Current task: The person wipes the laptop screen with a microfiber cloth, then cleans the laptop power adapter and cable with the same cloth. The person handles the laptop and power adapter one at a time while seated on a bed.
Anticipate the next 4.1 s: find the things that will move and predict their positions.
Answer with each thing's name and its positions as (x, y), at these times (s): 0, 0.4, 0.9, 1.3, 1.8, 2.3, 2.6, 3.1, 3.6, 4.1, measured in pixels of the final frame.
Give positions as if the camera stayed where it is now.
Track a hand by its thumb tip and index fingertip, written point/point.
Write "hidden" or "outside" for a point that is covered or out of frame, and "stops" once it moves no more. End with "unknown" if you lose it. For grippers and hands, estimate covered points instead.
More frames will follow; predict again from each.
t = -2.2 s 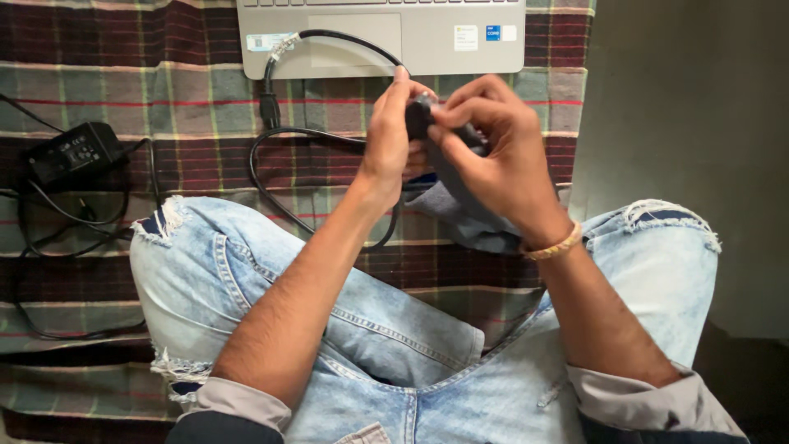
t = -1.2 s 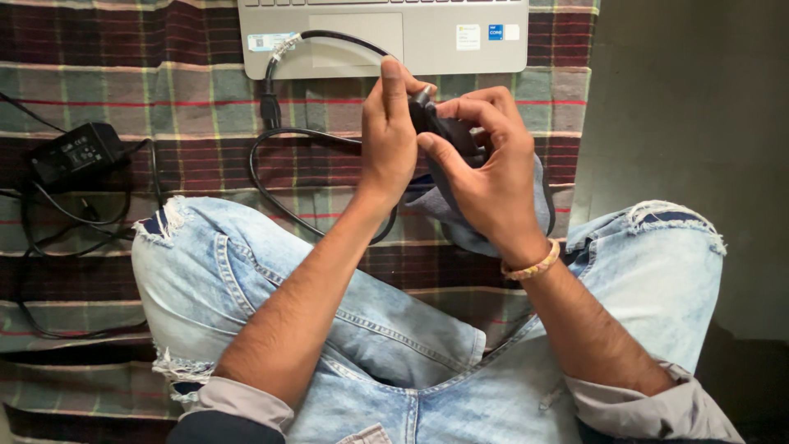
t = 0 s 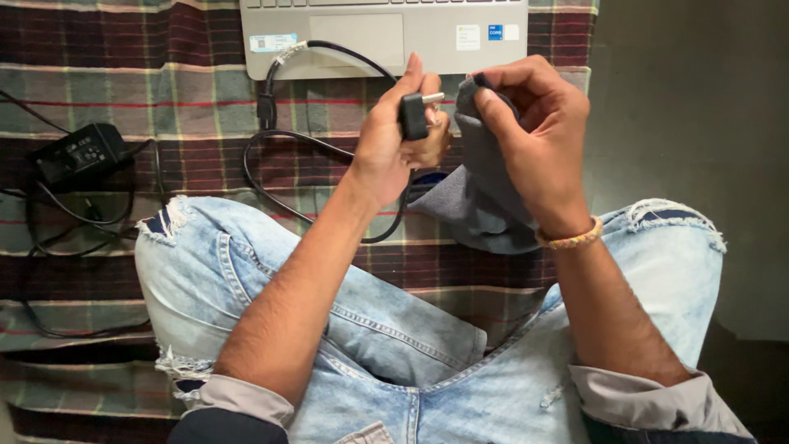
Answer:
black power cord with three-pin plug: (413, 116) (425, 120) (410, 109) (436, 131) (445, 132) (463, 126) (461, 118) (447, 129) (460, 123) (431, 105)
grey and blue microfiber cloth: (486, 185) (468, 180) (475, 213) (485, 195) (475, 209) (486, 205) (480, 210) (471, 224) (492, 202) (477, 193)
left hand: (406, 56)/(423, 119) (405, 62)/(447, 94) (381, 56)/(426, 85) (428, 70)/(465, 116) (442, 79)/(445, 113) (478, 123)/(455, 112) (462, 107)/(445, 108) (449, 106)/(430, 116) (446, 93)/(439, 101) (412, 76)/(437, 102)
right hand: (481, 95)/(481, 83) (456, 102)/(463, 86) (447, 141)/(446, 131) (472, 130)/(457, 103) (453, 140)/(452, 116) (483, 137)/(473, 144) (471, 120)/(465, 120) (460, 127)/(460, 116) (504, 106)/(491, 122) (470, 99)/(474, 91)

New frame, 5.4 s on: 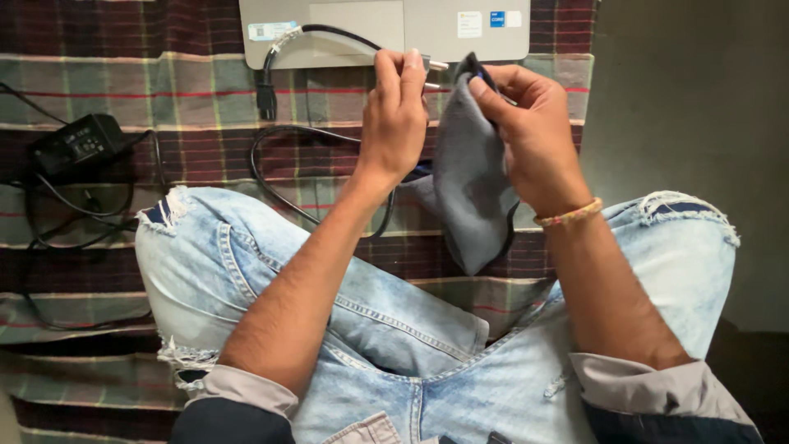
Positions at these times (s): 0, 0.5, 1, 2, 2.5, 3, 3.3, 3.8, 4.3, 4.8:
black power cord with three-pin plug: (420, 74) (442, 93) (442, 84) (419, 80) (432, 90) (421, 100) (446, 108) (418, 92) (424, 80) (428, 84)
grey and blue microfiber cloth: (471, 175) (457, 205) (459, 202) (449, 192) (467, 180) (473, 204) (500, 204) (458, 202) (481, 216) (450, 193)
left hand: (410, 57)/(409, 71) (437, 80)/(423, 87) (447, 77)/(432, 79) (390, 53)/(421, 81) (407, 61)/(429, 80) (405, 77)/(419, 98) (427, 79)/(436, 106) (396, 67)/(407, 86) (397, 62)/(408, 78) (411, 65)/(416, 82)
right hand: (475, 91)/(471, 84) (456, 111)/(457, 94) (465, 100)/(466, 86) (442, 104)/(441, 77) (464, 91)/(463, 72) (456, 123)/(455, 106) (512, 117)/(496, 105) (434, 118)/(431, 81) (465, 117)/(476, 129) (447, 105)/(448, 87)

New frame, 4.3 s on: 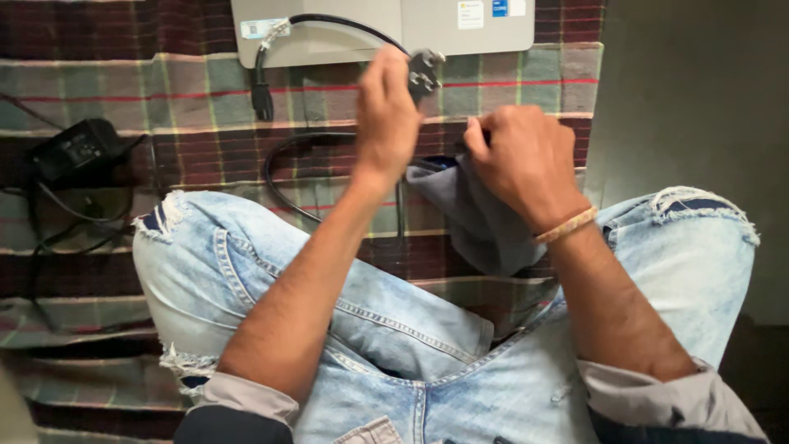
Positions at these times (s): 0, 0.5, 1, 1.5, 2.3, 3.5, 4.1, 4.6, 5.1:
black power cord with three-pin plug: (423, 75) (428, 79) (426, 92) (417, 76) (421, 75) (419, 79) (437, 86) (447, 89) (429, 85)
grey and blue microfiber cloth: (483, 216) (451, 194) (458, 212) (481, 220) (481, 210) (483, 175) (459, 198) (467, 206) (459, 198)
left hand: (394, 57)/(407, 73) (409, 60)/(415, 76) (409, 62)/(419, 90) (388, 50)/(431, 76) (391, 50)/(450, 68) (392, 52)/(441, 83) (423, 67)/(437, 79) (437, 82)/(456, 64) (410, 72)/(445, 61)
right hand: (466, 113)/(478, 125) (446, 103)/(447, 83) (438, 128)/(442, 115) (459, 141)/(442, 118) (466, 127)/(446, 109) (509, 62)/(485, 60) (445, 121)/(458, 110) (454, 120)/(465, 112) (445, 112)/(433, 81)

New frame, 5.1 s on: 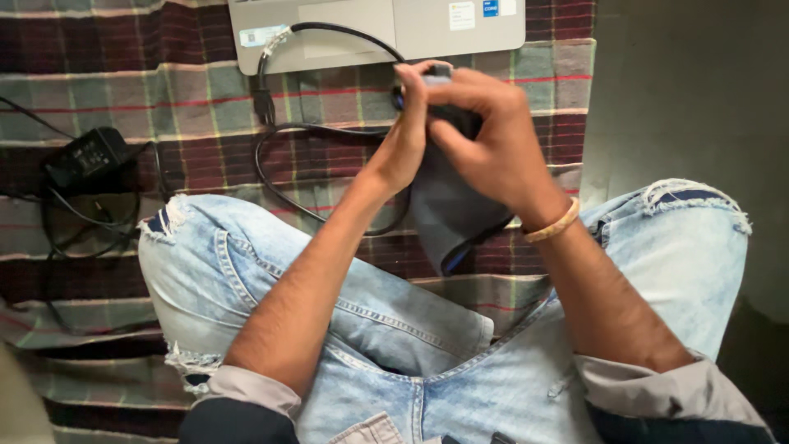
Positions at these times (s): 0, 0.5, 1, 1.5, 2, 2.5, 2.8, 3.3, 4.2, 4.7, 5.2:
black power cord with three-pin plug: (419, 89) (420, 77) (398, 69) (415, 72) (404, 61) (381, 68) (416, 74) (430, 89) (430, 86) (425, 88) (415, 81)
grey and blue microfiber cloth: (449, 197) (436, 183) (419, 199) (444, 161) (417, 183) (493, 176) (422, 183) (435, 194) (439, 187) (433, 188) (472, 145)
left hand: (397, 77)/(435, 65) (408, 70)/(431, 49) (381, 53)/(416, 53) (391, 53)/(421, 60) (386, 55)/(414, 34) (360, 45)/(402, 59) (394, 56)/(421, 48) (417, 72)/(432, 47) (421, 78)/(422, 55) (414, 67)/(418, 62) (393, 52)/(440, 61)
right hand: (432, 115)/(418, 85) (434, 94)/(429, 56) (421, 120)/(412, 73) (455, 62)/(445, 41) (425, 118)/(418, 55) (504, 79)/(481, 79) (440, 93)/(426, 83) (433, 116)/(447, 116) (432, 102)/(433, 94) (432, 110)/(439, 97) (521, 38)/(483, 38)

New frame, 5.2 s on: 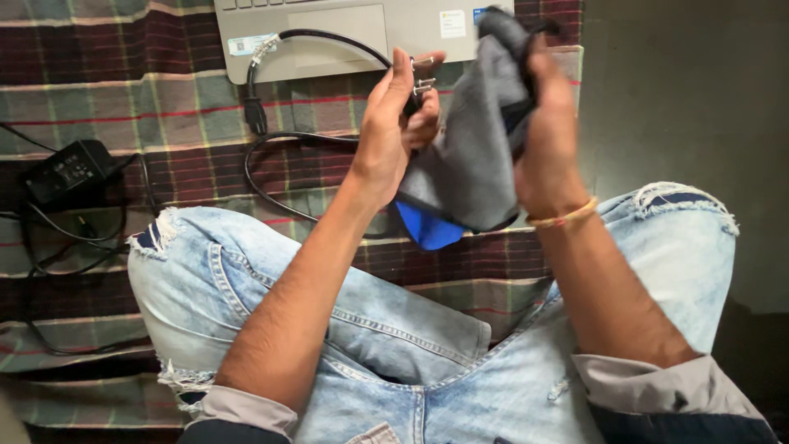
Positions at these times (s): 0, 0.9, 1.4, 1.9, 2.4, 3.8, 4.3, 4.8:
black power cord with three-pin plug: (413, 86) (398, 116) (398, 120) (385, 109) (399, 85) (403, 89) (408, 88) (432, 95)
grey and blue microfiber cloth: (471, 150) (422, 214) (419, 224) (415, 225) (420, 187) (425, 188) (441, 187) (444, 171)
left hand: (391, 58)/(437, 67) (386, 63)/(414, 84) (382, 66)/(403, 92) (365, 57)/(392, 84) (371, 47)/(416, 27) (366, 57)/(409, 45) (392, 65)/(417, 63) (426, 75)/(417, 84)
right hand: (519, 45)/(481, 45) (412, 150)/(415, 124) (418, 160)/(413, 126) (401, 171)/(388, 135) (425, 113)/(411, 89) (424, 123)/(418, 61) (460, 101)/(466, 111) (481, 70)/(487, 76)

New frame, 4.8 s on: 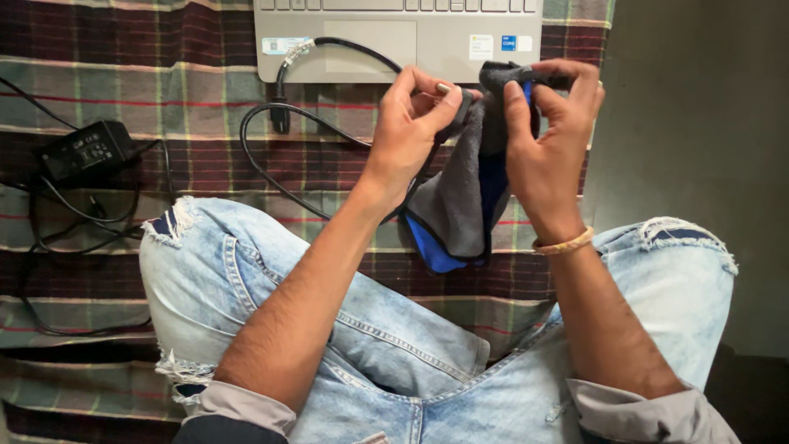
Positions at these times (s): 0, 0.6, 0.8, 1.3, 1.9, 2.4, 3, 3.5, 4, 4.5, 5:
black power cord with three-pin plug: (456, 111) (441, 115) (441, 119) (463, 120) (466, 129) (471, 151) (464, 144) (455, 136) (454, 134) (471, 134) (462, 107)
grey and blue microfiber cloth: (462, 185) (444, 214) (447, 215) (480, 195) (468, 206) (470, 216) (462, 212) (461, 207) (462, 206) (468, 196) (485, 182)
left hand: (453, 92)/(443, 99) (444, 88)/(433, 104) (441, 88)/(429, 104) (465, 93)/(443, 102) (474, 110)/(460, 112) (484, 125)/(468, 126) (478, 112)/(461, 111) (462, 108)/(458, 105) (464, 107)/(460, 109) (474, 111)/(465, 111) (453, 79)/(448, 89)
right hand: (509, 92)/(513, 98) (460, 146)/(458, 80) (459, 143)/(448, 96) (533, 106)/(544, 92) (485, 125)/(477, 128) (494, 145)/(493, 155) (493, 114)/(481, 128) (483, 121)/(474, 122) (473, 133)/(476, 128) (505, 95)/(514, 96) (545, 77)/(540, 66)

